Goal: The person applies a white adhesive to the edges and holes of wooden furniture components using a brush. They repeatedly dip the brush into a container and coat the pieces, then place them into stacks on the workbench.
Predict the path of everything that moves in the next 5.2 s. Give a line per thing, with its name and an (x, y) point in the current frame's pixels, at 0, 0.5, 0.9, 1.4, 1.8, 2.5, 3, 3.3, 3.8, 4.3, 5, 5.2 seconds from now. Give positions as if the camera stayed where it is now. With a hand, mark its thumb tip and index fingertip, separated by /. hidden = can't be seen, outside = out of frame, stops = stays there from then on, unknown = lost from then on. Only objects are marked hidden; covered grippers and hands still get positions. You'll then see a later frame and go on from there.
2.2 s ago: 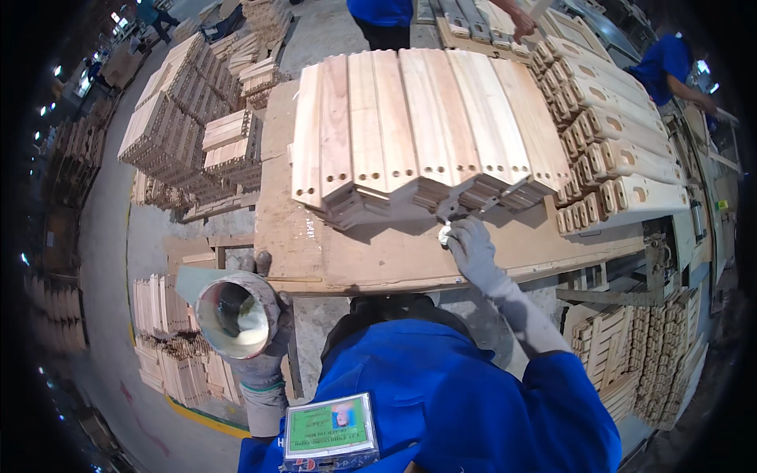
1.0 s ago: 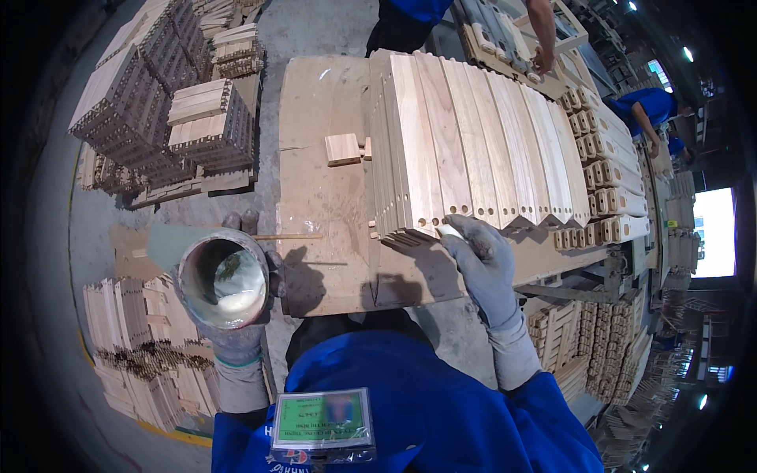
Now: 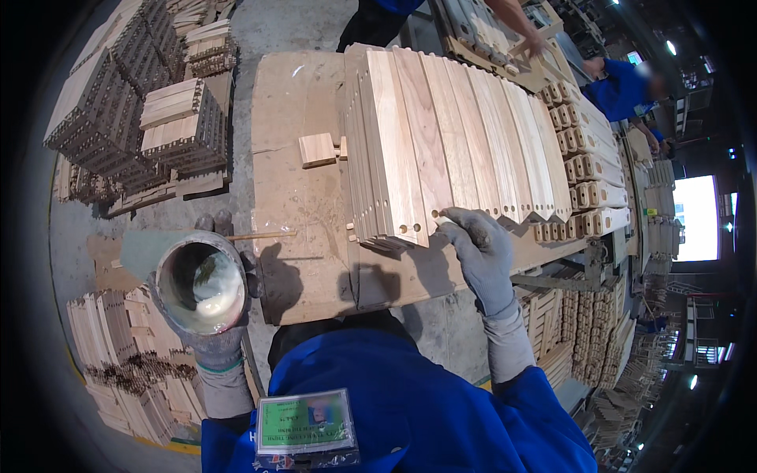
white glue cup: (201, 284) (196, 278) (200, 274) (198, 274) (206, 270) (218, 262) (221, 258) (226, 254) (228, 253) (228, 255) (229, 248) (224, 250)
grey-green flat sheet: (141, 251) (140, 241) (143, 237) (142, 237) (146, 234) (158, 220) (160, 216) (166, 213) (170, 210) (169, 211) (172, 205) (166, 205)
thin wooden glue brush: (254, 236) (251, 232) (256, 229) (255, 230) (262, 227) (278, 220) (279, 215) (284, 214) (288, 212) (288, 212) (289, 207) (285, 207)
small white rag: (444, 220) (488, 218) (485, 219) (501, 217) (525, 214) (540, 215) (553, 210) (551, 212) (562, 214) (573, 211) stops
left hand: (196, 275)/(181, 231) (180, 269)/(190, 226) (230, 267)/(189, 222) (228, 263)/(188, 234) (254, 261)/(204, 217) (266, 253)/(221, 199) (267, 252)/(227, 196) (271, 252)/(229, 196) (276, 250)/(237, 195) (274, 252)/(235, 198) (270, 242)/(237, 190) (270, 244)/(234, 191)
right hand: (452, 228)/(451, 216) (488, 227)/(486, 217) (485, 227)/(483, 219) (495, 223)/(493, 219) (520, 220)/(516, 216) (534, 219)/(530, 214) (544, 214)/(540, 210) (544, 213)/(540, 211) (556, 216)/(552, 214) (568, 213)/(563, 211) (569, 218)/(565, 216) (570, 216)/(567, 216)

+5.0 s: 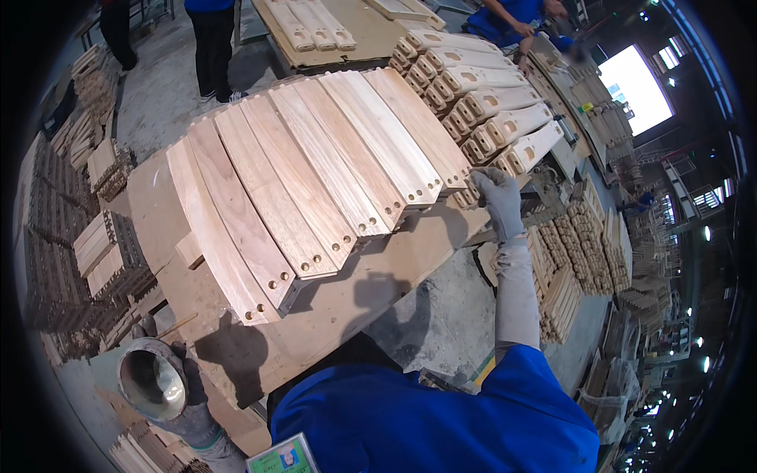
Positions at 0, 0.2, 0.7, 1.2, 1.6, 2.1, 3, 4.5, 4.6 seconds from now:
white glue cup: (153, 380) (151, 382) (148, 388) (130, 393) (156, 419) (198, 438) outside outside outside
grey-green flat sheet: (104, 369) (102, 371) (101, 382) (88, 390) (108, 426) (143, 453) outside outside outside
thin wooden glue brush: (176, 326) (174, 328) (167, 333) hidden hidden hidden (216, 400) (204, 435) (205, 445)
small white rag: (475, 174) (479, 171) (477, 193) (381, 255) stops
wooden slat with end holes: (357, 151) (357, 151) (357, 151) (357, 151) (357, 151) (357, 151) (365, 154) (334, 125) (334, 125)
tan wooden slat with end holes: (427, 125) (427, 125) (427, 125) (427, 125) (427, 125) (425, 123) (411, 106) stops
left hand: (180, 359)/(133, 337) (180, 361)/(134, 337) (177, 369)/(130, 350) (135, 389)/(110, 353) (159, 424)/(121, 375) (203, 438)/(158, 397) outside/(174, 431) (230, 465)/(180, 468) outside/(177, 470)
right hand: (476, 175)/(472, 174) (478, 171)/(476, 171) (479, 191)/(476, 192) (403, 239)/(405, 233) (458, 200)/(471, 188) (436, 182)/(446, 177) (393, 234)/(407, 219) (284, 316)/(303, 292) (278, 296)/(296, 272)

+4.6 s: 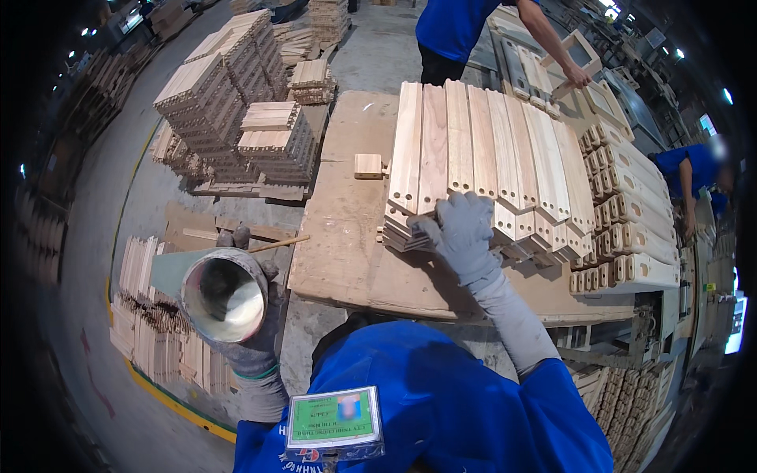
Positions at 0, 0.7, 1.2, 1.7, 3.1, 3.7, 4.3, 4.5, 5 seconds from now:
white glue cup: (225, 296) (354, 284) (367, 122) (330, 171) (445, 234) (423, 261) (393, 288) (402, 282) (413, 266)
grey-green flat sheet: (169, 272) (326, 208) (325, 101) (285, 132) (390, 209) (363, 241) (328, 271) (337, 264) (347, 243)
thin wooden glue brush: (272, 245) (428, 267) (551, 291) (543, 138) (569, 168) (546, 194) (545, 229) (537, 248) (531, 218)
pinkish wooden slat with end holes: (433, 145) (434, 130) stops
left hand: (254, 277)/(222, 238) (301, 221)/(360, 230) (334, 103)/(364, 98) (285, 144)/(343, 136) (404, 220)/(428, 204) (373, 258)/(411, 226) (342, 290)/(375, 255) (355, 282)/(382, 250) (362, 270)/(396, 231)
right hand: (416, 225)/(441, 219) (403, 264)/(402, 219) (541, 310)/(554, 290) (526, 153)/(526, 134) (546, 190)/(551, 173) (533, 223)/(531, 193) (543, 248)/(538, 228) (530, 263)/(531, 243) (520, 251)/(516, 236)

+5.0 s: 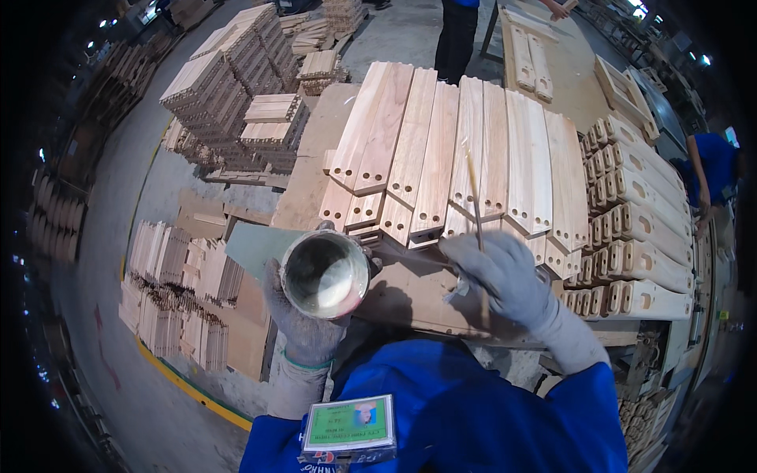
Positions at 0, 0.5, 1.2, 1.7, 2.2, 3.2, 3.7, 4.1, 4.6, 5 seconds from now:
white glue cup: (324, 274) (289, 301) (276, 309) (296, 301) (293, 301) (284, 307) (284, 319) (284, 319) (279, 309) (219, 264)
grey-green flat sheet: (255, 248) (225, 288) (216, 299) (233, 284) (227, 287) (222, 291) (221, 303) (219, 303) (213, 291) (168, 238)
thin wooden glue brush: (478, 231) (373, 212) (459, 148) (381, 189) (510, 117) (497, 196) (474, 198) (487, 209) (504, 223) (459, 285)
wooden slat with end holes: (436, 157) (438, 143) (426, 223) stops
wooden slat with end holes: (467, 145) (467, 145) (467, 145) (470, 137) (468, 127) (441, 139) stops
left hand: (266, 275)/(313, 237) (236, 300)/(283, 256) (223, 313)/(267, 262) (243, 296)/(288, 253) (235, 300)/(280, 255) (230, 304)/(279, 257) (230, 316)/(277, 268) (226, 317)/(276, 266) (221, 307)/(273, 259) (179, 258)/(230, 218)
right hand: (461, 269)/(451, 252) (413, 240)/(410, 236) (442, 198)/(442, 186) (416, 227)/(414, 220) (480, 164)/(473, 145) (488, 189)/(485, 194) (452, 220)/(441, 206) (463, 219)/(457, 214) (515, 213)/(480, 206) (434, 315)/(436, 305)

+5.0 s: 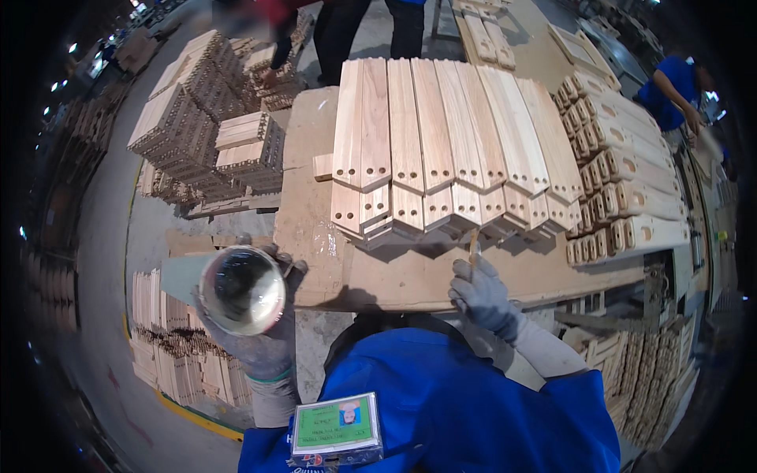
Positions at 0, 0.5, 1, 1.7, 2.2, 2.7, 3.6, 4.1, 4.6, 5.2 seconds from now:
white glue cup: (242, 291) (208, 251) (213, 239) (229, 237) (234, 244) (227, 251) (236, 259) (246, 248) (256, 252) (437, 276)
grey-green flat sheet: (182, 277) (161, 230) (172, 209) (185, 207) (188, 218) (178, 231) (178, 238) (184, 219) (199, 219) (346, 220)
thin wooden glue brush: (473, 258) (382, 291) (413, 294) (454, 304) (448, 303) (433, 283) (331, 331) (331, 328) (320, 333) (523, 374)
left hand: (198, 295)/(242, 242) (193, 245)/(219, 214) (216, 238)/(225, 203) (201, 229)/(234, 204) (192, 231)/(236, 210) (184, 241)/(219, 217) (186, 250)/(242, 197) (190, 231)/(241, 196) (207, 233)/(259, 196) (384, 247)/(444, 222)
right hand: (456, 292)/(456, 282) (381, 303)/(382, 292) (413, 299)/(417, 287) (462, 300)/(451, 277) (441, 286)/(442, 284) (452, 262)/(431, 236) (295, 317)/(295, 309) (293, 314)/(299, 301) (304, 328)/(301, 327) (499, 364)/(512, 356)

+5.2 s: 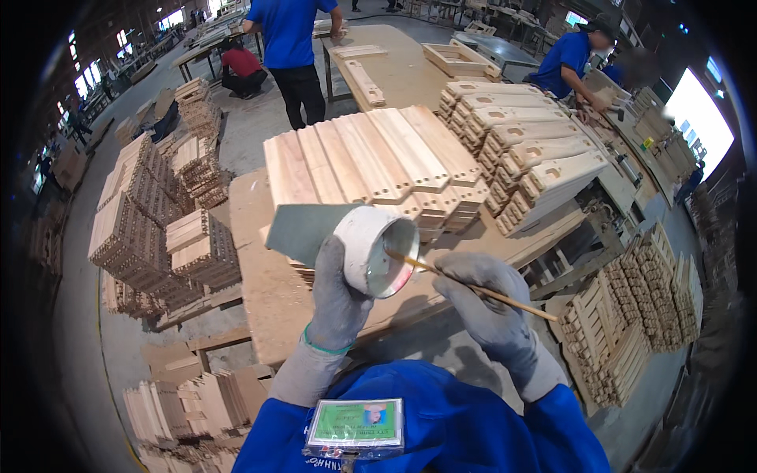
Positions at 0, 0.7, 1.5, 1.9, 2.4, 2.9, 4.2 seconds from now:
white glue cup: (376, 251) (603, 183) (546, 102) (468, 81) (452, 84) (451, 85) (531, 83)
grey-green flat sheet: (302, 232) (572, 167) (521, 94) (471, 83) (427, 76) (426, 79) (517, 85)
thin wooden glue brush: (471, 285) (626, 243) (586, 130) (494, 51) (470, 64) (465, 59) (583, 112)
left hand: (332, 239)/(368, 215) (595, 171)/(589, 157) (539, 98)/(528, 88) (456, 73)/(455, 71) (440, 75)/(440, 74) (439, 76)/(438, 76) (528, 100)/(537, 79)
right hand: (448, 286)/(453, 275) (621, 244)/(621, 241) (584, 131)/(585, 128) (491, 50)/(488, 54) (469, 65)/(466, 67) (463, 61)/(462, 64) (580, 118)/(582, 109)

